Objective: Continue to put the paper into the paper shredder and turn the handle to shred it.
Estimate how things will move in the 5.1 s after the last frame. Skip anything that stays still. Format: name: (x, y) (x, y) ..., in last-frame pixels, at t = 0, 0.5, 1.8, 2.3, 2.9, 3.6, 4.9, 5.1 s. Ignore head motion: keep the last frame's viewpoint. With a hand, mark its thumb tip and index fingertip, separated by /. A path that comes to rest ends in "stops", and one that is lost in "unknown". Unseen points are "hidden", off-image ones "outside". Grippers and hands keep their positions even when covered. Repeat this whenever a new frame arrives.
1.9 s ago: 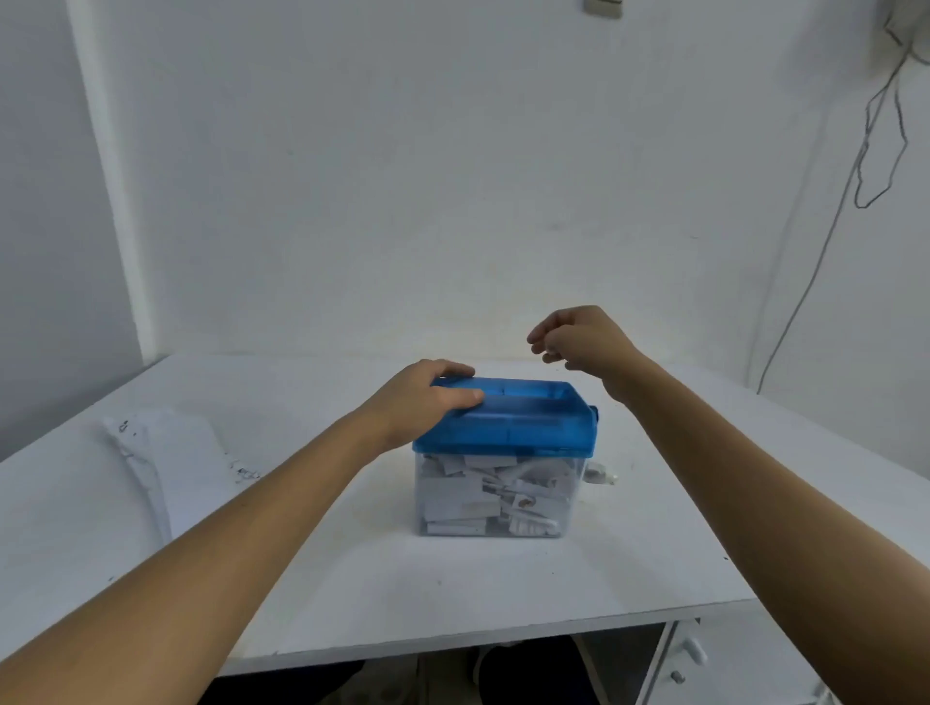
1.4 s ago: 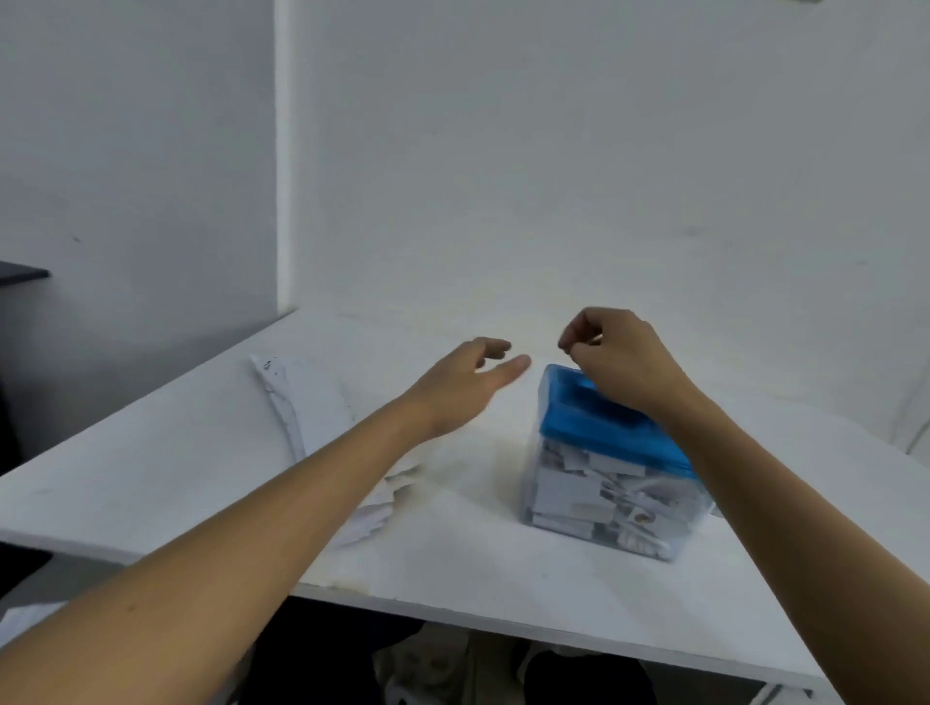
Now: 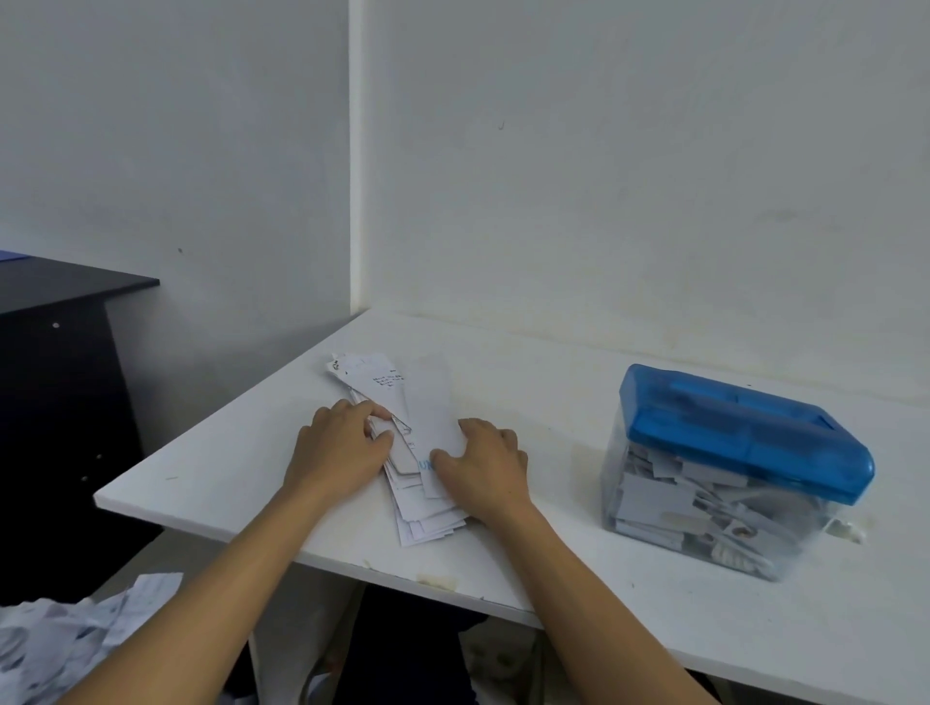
paper strips with blue lettering: (432, 422) (434, 421) (469, 427) (487, 410) (451, 422) (437, 409) (485, 380) (491, 376)
paper strips with black drawings: hidden hidden (436, 426) (433, 422) (426, 413) (420, 401) (493, 424) (493, 424)
left hand: (385, 426)/(390, 414) (385, 428)/(398, 418) (415, 396)/(414, 404) (412, 407)/(406, 427) (444, 430)/(446, 427) (432, 426)/(422, 450) (435, 325)/(467, 359) (485, 304)/(486, 315)
right hand: (442, 448)/(454, 427) (439, 453)/(450, 444) (480, 436)/(473, 428) (490, 413)/(512, 389) (463, 430)/(470, 410) (446, 438)/(454, 409) (499, 383)/(486, 366) (501, 393)/(487, 382)

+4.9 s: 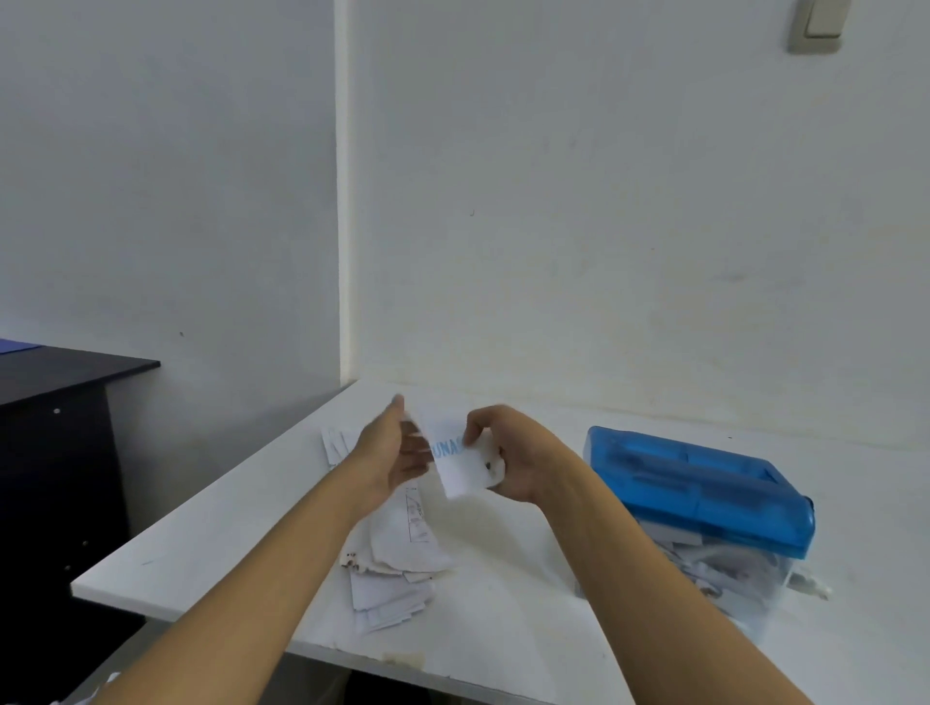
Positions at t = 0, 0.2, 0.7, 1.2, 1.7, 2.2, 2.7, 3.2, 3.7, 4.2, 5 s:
blue-lidded paper shredder: (695, 526) (695, 526) (695, 526) (695, 526) (695, 526) (695, 526) (695, 526) (695, 526) (693, 544) (693, 548) (698, 553)
shredder crank handle: (808, 583) (808, 583) (808, 583) (808, 583) (808, 583) (808, 583) (808, 583) (801, 578) (839, 572) (833, 470) (813, 592)
paper strips with blue lettering: (456, 448) (468, 443) (568, 363) (805, 362) (853, 434) (845, 442) (836, 449) (860, 457) (873, 490) (906, 496) (901, 445)
left hand: (407, 397)/(439, 427) (451, 376)/(455, 385) (551, 318)/(569, 322) (690, 411)/(679, 379) (711, 447)/(712, 421) (704, 454)/(693, 436) (708, 448)/(689, 445) (693, 444)/(678, 447) (693, 444)/(674, 455) (707, 449)/(687, 454) (794, 532)/(686, 471)
right hand: (465, 450)/(453, 435) (467, 460)/(453, 450) (543, 382)/(526, 386) (729, 401)/(713, 389) (755, 430)/(741, 413) (749, 459)/(744, 436) (799, 453)/(781, 436) (778, 599)/(774, 552) (839, 579)/(834, 619) (840, 412)/(837, 475) (820, 544)/(812, 617)

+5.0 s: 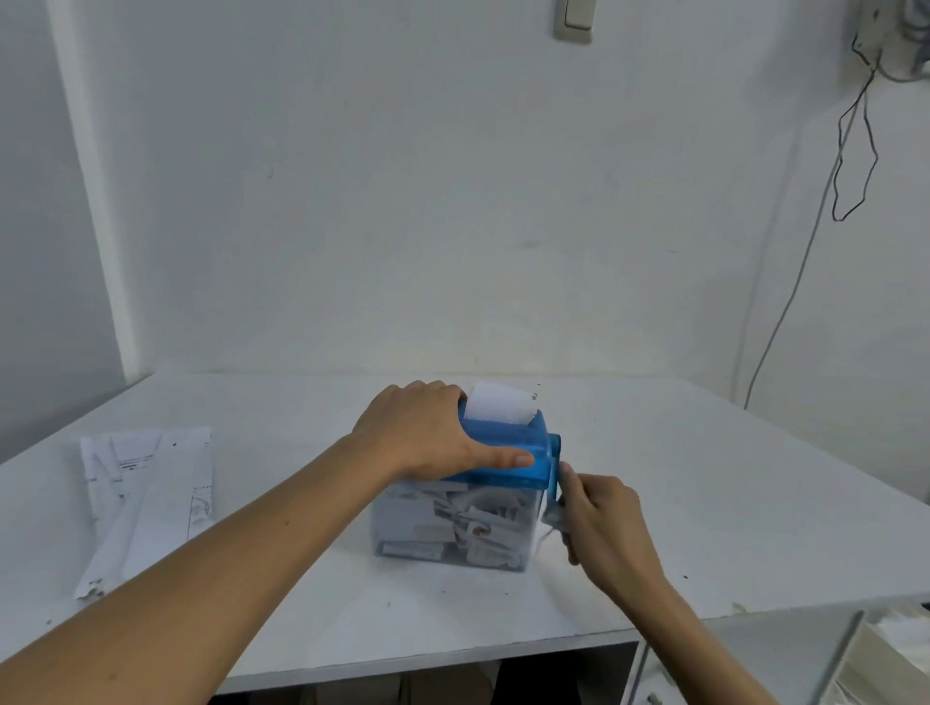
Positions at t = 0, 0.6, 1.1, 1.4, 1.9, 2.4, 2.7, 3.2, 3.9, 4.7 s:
shredder crank handle: (554, 501) (560, 398) (557, 460) (549, 504) (561, 402) (554, 428) (556, 442) (568, 462) (557, 427) (566, 436)
left hand: (530, 457)/(466, 421) (531, 458)/(476, 419) (531, 456)/(465, 425) (528, 456)/(458, 425) (527, 453)/(465, 428) (529, 450)/(461, 427) (531, 456)/(458, 430) (536, 455)/(480, 416) (534, 456)/(489, 414) (540, 461)/(493, 415)
right hand: (559, 462)/(557, 521) (544, 334)/(559, 371) (549, 473)/(549, 484) (554, 496)/(550, 533) (560, 361)/(564, 404) (541, 388)/(548, 415) (551, 440)/(547, 455) (567, 434)/(580, 493) (534, 386)/(539, 407) (557, 402)/(598, 445)

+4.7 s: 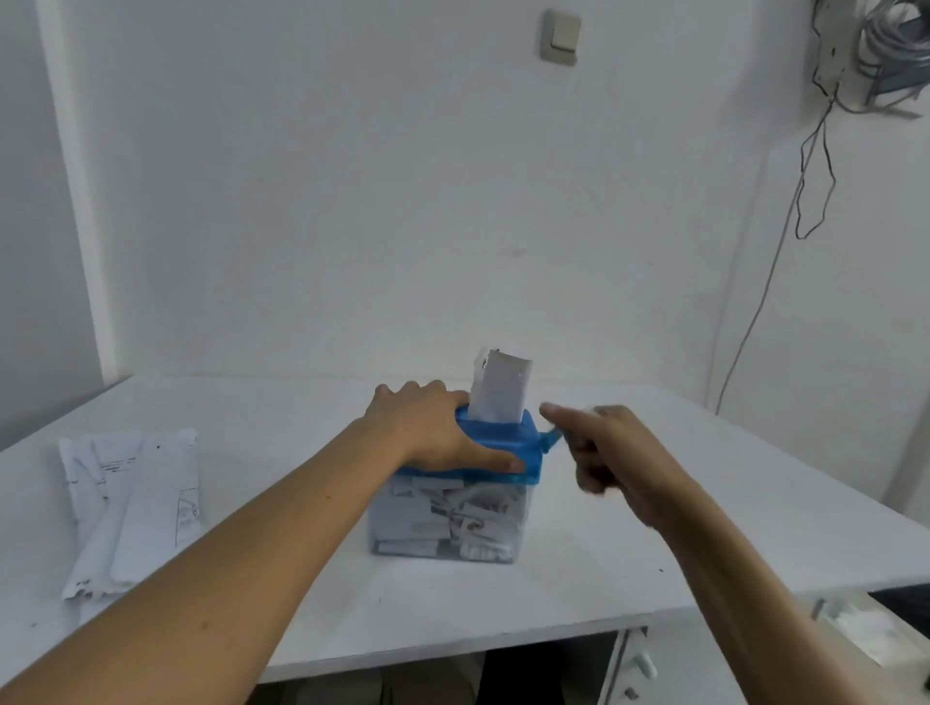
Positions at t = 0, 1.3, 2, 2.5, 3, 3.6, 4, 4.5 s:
shredder crank handle: (554, 435) (556, 442) (551, 446) (561, 474) (557, 403) (546, 452) (543, 487) (564, 414)
right hand: (544, 403)/(582, 443) (564, 426)/(587, 467) (543, 429)/(551, 463) (565, 453)/(565, 500) (556, 364)/(552, 406) (534, 450)/(524, 463) (542, 461)/(552, 506) (559, 397)/(572, 427)

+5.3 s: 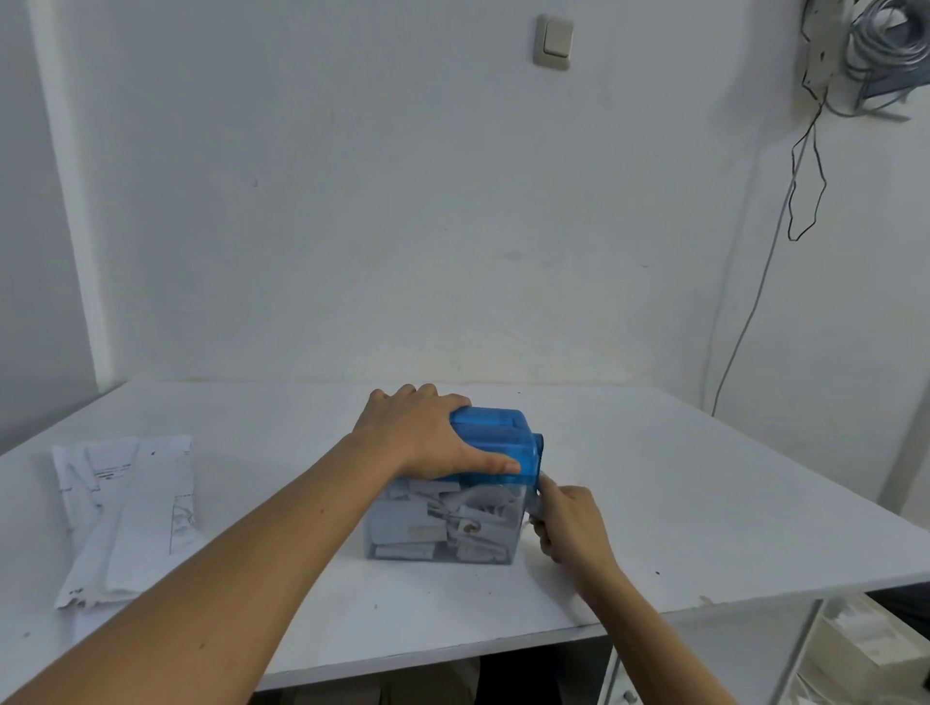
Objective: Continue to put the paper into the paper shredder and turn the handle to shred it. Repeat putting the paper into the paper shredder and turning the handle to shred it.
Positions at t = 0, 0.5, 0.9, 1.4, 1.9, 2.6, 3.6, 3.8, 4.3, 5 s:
shredder crank handle: (535, 494) (543, 405) (537, 482) (543, 468) stops
paper strips with black drawings: (154, 513) (154, 513) (154, 513) (154, 513) (154, 513) (125, 515) (118, 514) (116, 508) (158, 482) (187, 466)
left hand: (516, 462)/(470, 405) (516, 464)/(475, 404) (517, 463)/(472, 408) (520, 441)/(467, 399) (327, 382)/(335, 375) (97, 528)/(74, 537) (101, 524)/(106, 530) (118, 521)/(121, 531) (113, 522)/(104, 532) (111, 514)/(61, 549)
right hand: (537, 477)/(533, 515) (535, 363)/(535, 400) (526, 477)/(517, 480) (522, 401)/(521, 415) (331, 358)/(336, 368) (108, 550)/(184, 519) (152, 530)/(174, 498) (161, 532)/(169, 499) (208, 499)/(216, 461) (227, 484)/(223, 482)

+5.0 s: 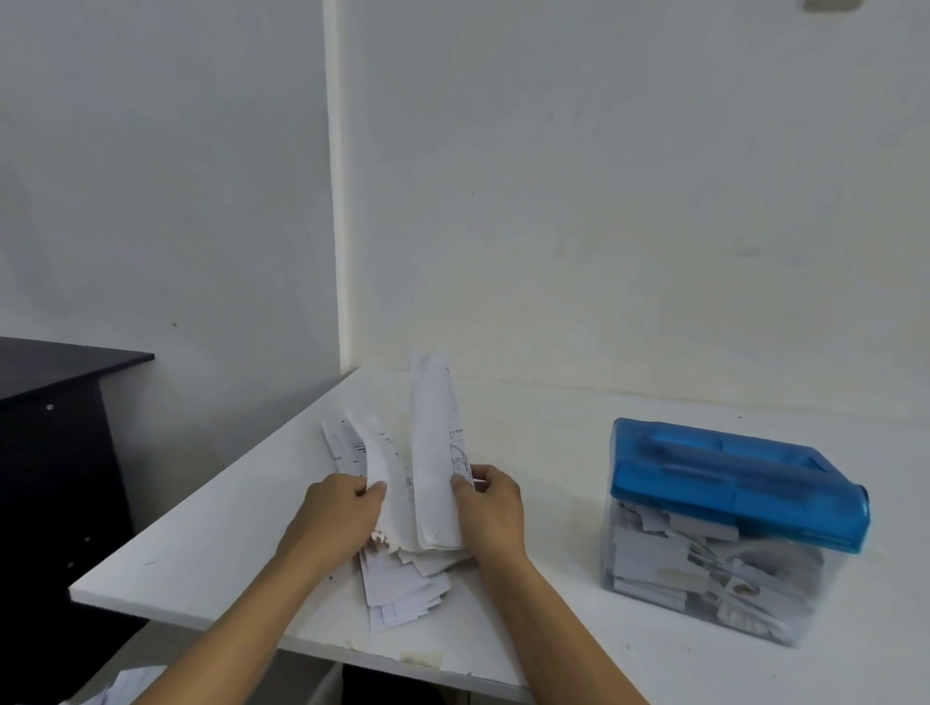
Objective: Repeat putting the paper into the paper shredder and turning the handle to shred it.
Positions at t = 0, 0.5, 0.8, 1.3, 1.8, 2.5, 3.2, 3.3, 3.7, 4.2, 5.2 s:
shredder crank handle: (864, 535) (864, 535) (864, 535) (864, 535) (864, 535) (852, 528) (842, 522) (840, 525) (849, 534) (868, 571) (849, 476)
paper strips with black drawings: (437, 454) (429, 445) (433, 437) (610, 351) (744, 392) (739, 416) (734, 430) (735, 431) (743, 430) (749, 438) (753, 434)
left hand: (377, 485)/(349, 509) (422, 452)/(439, 484) (431, 443)/(449, 431) (593, 348)/(598, 330) (714, 397)/(717, 373) (714, 427)/(704, 425) (708, 432)/(689, 436) (706, 430)/(690, 439) (710, 431)/(698, 435) (802, 489)/(711, 443) (806, 495)/(711, 435)
right hand: (463, 475)/(457, 472) (455, 465)/(448, 456) (453, 447)/(454, 433) (616, 351)/(593, 326) (747, 412)/(728, 391) (754, 427)/(741, 416) (792, 570)/(813, 499) (802, 566)/(816, 504) (811, 576)/(806, 568) (847, 567)/(864, 624) (797, 419)/(829, 442)

